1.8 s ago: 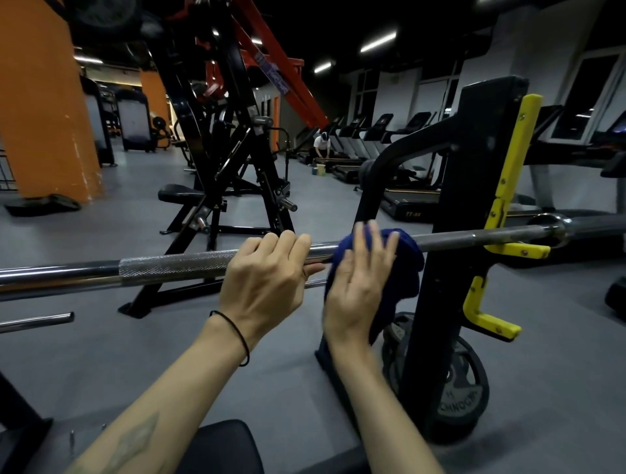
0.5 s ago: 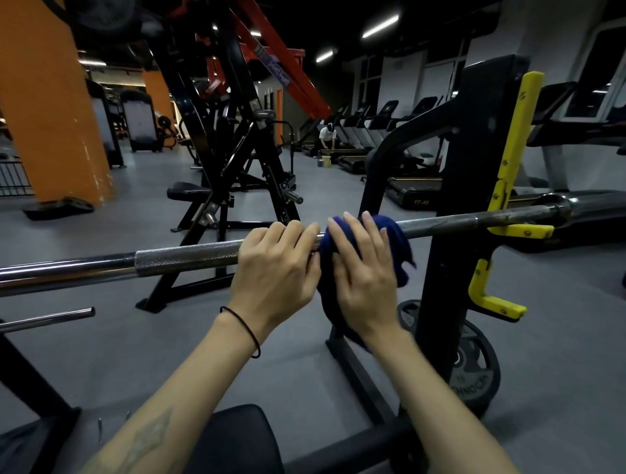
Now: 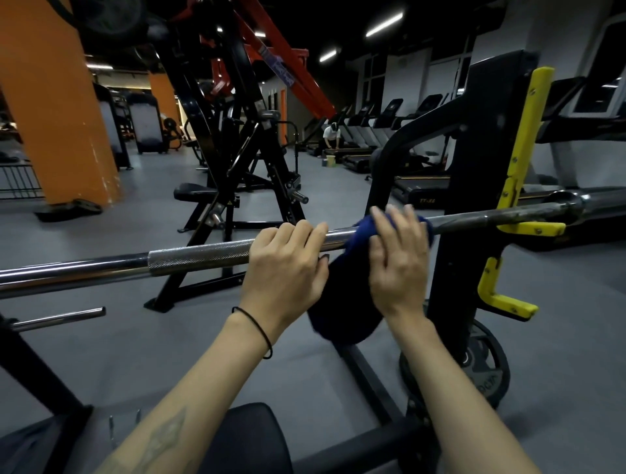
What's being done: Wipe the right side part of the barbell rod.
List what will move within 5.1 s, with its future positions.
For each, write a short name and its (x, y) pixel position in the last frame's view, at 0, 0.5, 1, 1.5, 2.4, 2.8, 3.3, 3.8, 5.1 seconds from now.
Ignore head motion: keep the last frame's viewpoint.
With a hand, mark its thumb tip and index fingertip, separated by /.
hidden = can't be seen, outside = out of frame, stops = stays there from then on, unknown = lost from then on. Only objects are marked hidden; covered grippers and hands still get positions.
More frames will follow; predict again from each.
blue cloth: (356, 274) (366, 273) (409, 263) (357, 283) (372, 276) (375, 278) (385, 271) (418, 258) (386, 273)
steel barbell rod: (331, 240) (330, 240) (330, 240) (329, 240) (344, 238) (348, 237) (358, 235) (350, 237) (362, 236)
left hand: (321, 253)/(317, 224) (324, 247)/(314, 225) (331, 247)/(313, 228) (334, 244)/(314, 230) (328, 249)/(331, 217) (347, 254)/(338, 220) (342, 254)/(341, 214) (338, 242)/(349, 213) (358, 246)/(346, 223)
right hand: (378, 234)/(379, 208) (391, 228)/(392, 208) (369, 233)/(372, 209) (361, 245)/(360, 216) (403, 232)/(400, 208) (396, 238)/(396, 209) (399, 229)/(401, 206) (365, 242)/(367, 212) (404, 235)/(400, 210)

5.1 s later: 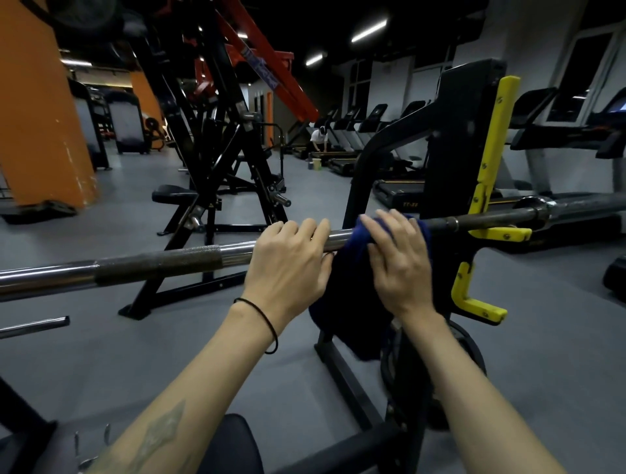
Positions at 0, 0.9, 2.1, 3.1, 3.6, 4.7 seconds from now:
blue cloth: (358, 279) (375, 271) (347, 269) (415, 268) (414, 260) (389, 276)
steel barbell rod: (333, 241) (338, 240) (328, 238) (341, 239) (338, 240) (380, 237)
left hand: (327, 252)/(316, 228) (330, 246)/(322, 237) (341, 227)/(318, 232) (337, 253)/(327, 215) (333, 252)/(328, 214) (381, 242)/(363, 206)
right hand: (376, 240)/(371, 214) (408, 227)/(402, 210) (354, 243)/(347, 217) (380, 234)/(382, 210) (359, 247)/(364, 217) (410, 235)/(406, 209)

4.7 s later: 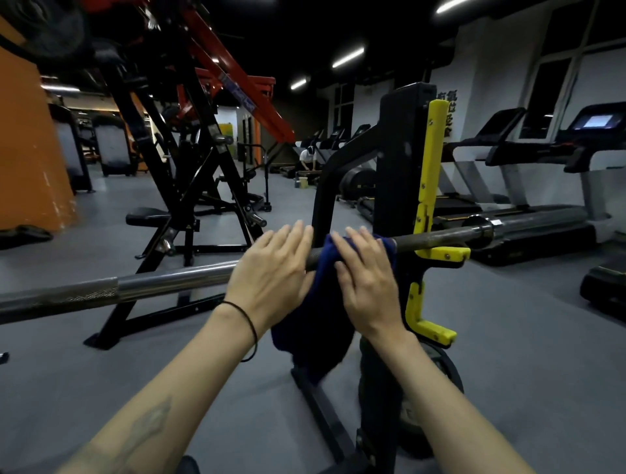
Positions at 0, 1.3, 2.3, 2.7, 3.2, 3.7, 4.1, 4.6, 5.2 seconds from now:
blue cloth: (323, 301) (314, 307) (324, 290) (312, 299) (314, 288) (320, 288) (316, 302) (324, 298) (350, 289)
left hand: (309, 266)/(295, 229) (282, 256)/(290, 258) (295, 271)/(291, 257) (279, 261)/(286, 261) (297, 251)/(292, 252) (284, 269)/(287, 263) (281, 264)/(286, 261) (284, 263)/(285, 263) (288, 274)/(286, 265)
right hand: (342, 257)/(340, 230) (325, 260)/(318, 234) (344, 255)/(342, 230) (314, 258)/(309, 234) (317, 257)/(311, 234) (332, 260)/(327, 234) (321, 260)/(316, 233) (340, 258)/(335, 232) (376, 247)/(372, 228)

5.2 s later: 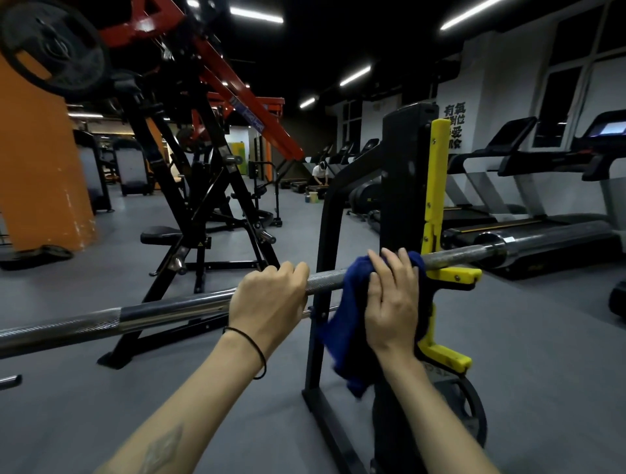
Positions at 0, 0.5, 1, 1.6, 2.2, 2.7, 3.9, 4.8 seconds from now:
blue cloth: (354, 315) (356, 307) (410, 307) (385, 309) (337, 328) (377, 329) (401, 300) (368, 302)
steel barbell rod: (319, 282) (316, 282) (319, 281) (313, 284) (312, 284) (305, 282) (322, 280) (326, 281)
left hand: (289, 299)/(287, 290) (298, 280)/(289, 277) (306, 291)/(297, 281) (299, 299)/(293, 289) (289, 307)/(287, 296) (310, 294)/(299, 298) (309, 277)/(306, 279) (322, 299)/(307, 292)
right hand: (379, 271)/(376, 250) (375, 270)/(369, 251) (373, 271)/(365, 253) (327, 280)/(325, 256) (338, 288)/(332, 261) (328, 297)/(317, 265) (343, 281)/(348, 257) (391, 278)/(392, 251)

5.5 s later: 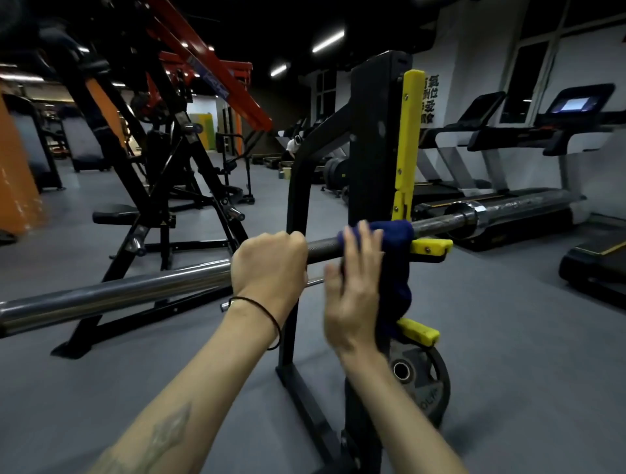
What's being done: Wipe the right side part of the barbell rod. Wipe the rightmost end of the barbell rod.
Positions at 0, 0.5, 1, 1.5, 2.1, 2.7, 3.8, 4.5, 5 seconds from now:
blue cloth: (391, 269) (395, 271) (392, 263) (350, 283) (401, 266) (355, 272) (375, 241) (395, 234) (368, 235)
steel barbell rod: (319, 250) (329, 248) (322, 250) (325, 248) (330, 248) (328, 242) (331, 247) (334, 249) (336, 241)
left hand: (292, 255)/(292, 254) (307, 247)/(313, 251) (326, 241)/(330, 211) (333, 247)/(333, 205) (343, 248)/(321, 247) (357, 234)/(328, 250) (350, 233)/(316, 242) (347, 227)/(312, 233) (342, 217)/(307, 225)
right hand: (334, 255)/(347, 227) (336, 257)/(349, 228) (330, 276)/(345, 236) (365, 255)/(377, 220) (345, 254)/(362, 226) (352, 252)/(366, 219) (360, 274)/(365, 226) (352, 276)/(363, 224) (364, 278)/(359, 227)

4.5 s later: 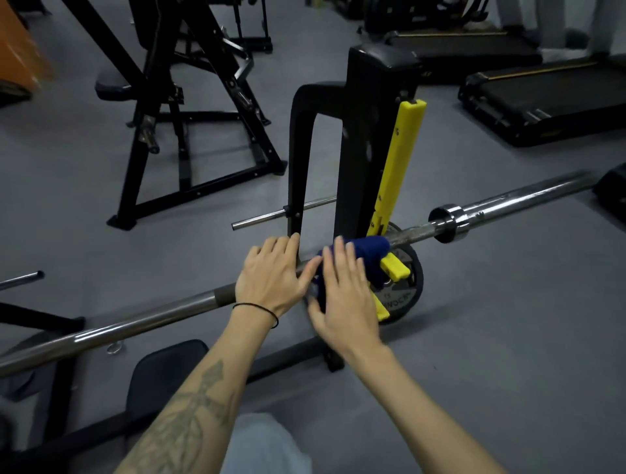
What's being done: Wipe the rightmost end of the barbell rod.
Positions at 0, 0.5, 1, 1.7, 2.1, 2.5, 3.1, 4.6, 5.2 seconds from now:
blue cloth: (360, 259) (336, 257) (355, 250) (362, 257) (377, 254) (372, 254) (384, 256) (365, 252) (384, 255)
steel barbell rod: (303, 269) (305, 266) (317, 265) (340, 258) (337, 259) (341, 255) stops
left hand: (314, 257)/(291, 241) (311, 250)/(286, 234) (302, 245)/(290, 243) (339, 253)/(327, 255) (339, 249)/(325, 271) (332, 237)/(324, 256) (332, 236)/(331, 229) (335, 238)/(327, 257) (335, 249)/(326, 251)
right hand: (315, 293)/(333, 245) (322, 300)/(329, 250) (342, 298)/(344, 247) (379, 264)/(372, 240) (407, 255)/(401, 242) (378, 271)/(383, 245) (378, 259)/(394, 241) (357, 265)/(366, 249) (397, 250)/(403, 241)

